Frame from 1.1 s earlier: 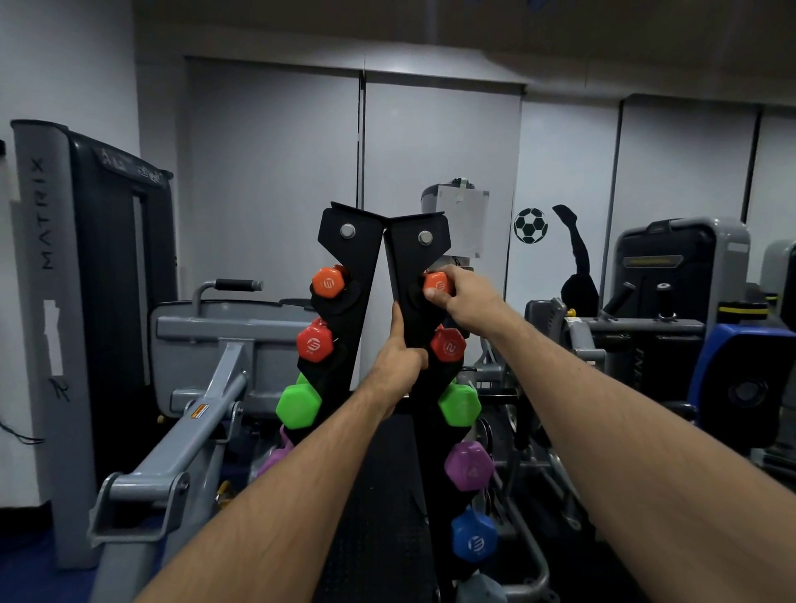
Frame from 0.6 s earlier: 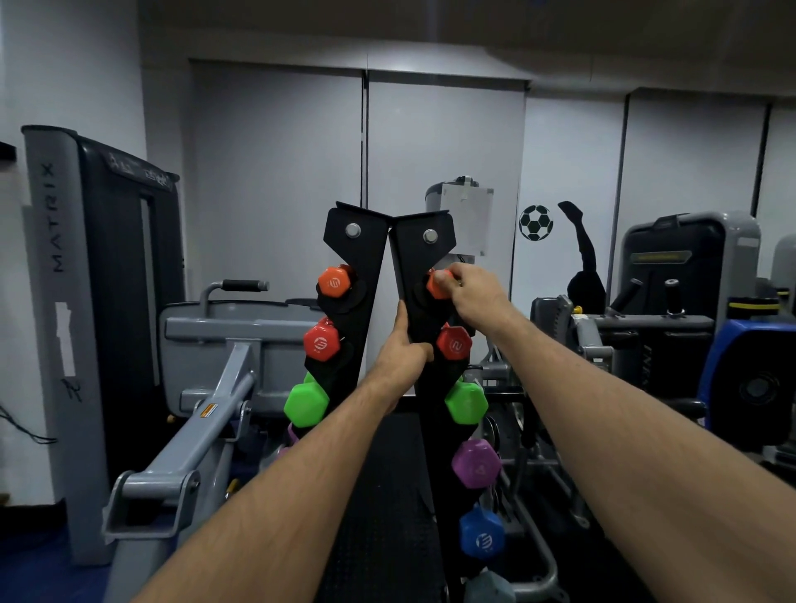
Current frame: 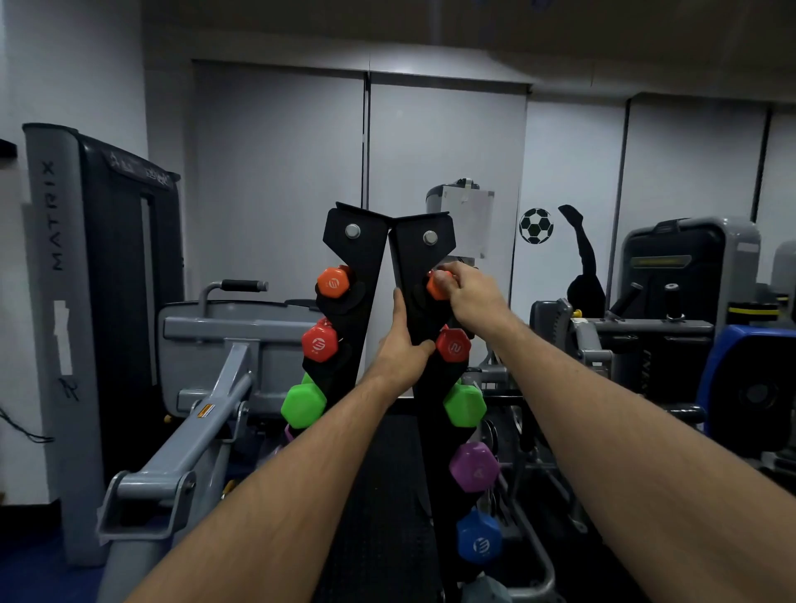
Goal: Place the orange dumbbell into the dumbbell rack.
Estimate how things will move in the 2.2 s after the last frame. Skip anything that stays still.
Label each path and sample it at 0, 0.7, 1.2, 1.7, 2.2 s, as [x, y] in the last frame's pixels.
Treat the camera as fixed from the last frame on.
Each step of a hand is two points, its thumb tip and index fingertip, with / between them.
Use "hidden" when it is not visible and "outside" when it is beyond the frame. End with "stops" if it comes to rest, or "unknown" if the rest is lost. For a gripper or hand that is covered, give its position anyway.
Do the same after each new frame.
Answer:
left hand: [433, 343]/[401, 280] [422, 333]/[393, 274] stops
right hand: [438, 270]/[439, 271] [426, 300]/[438, 278] [419, 302]/[435, 275] stops

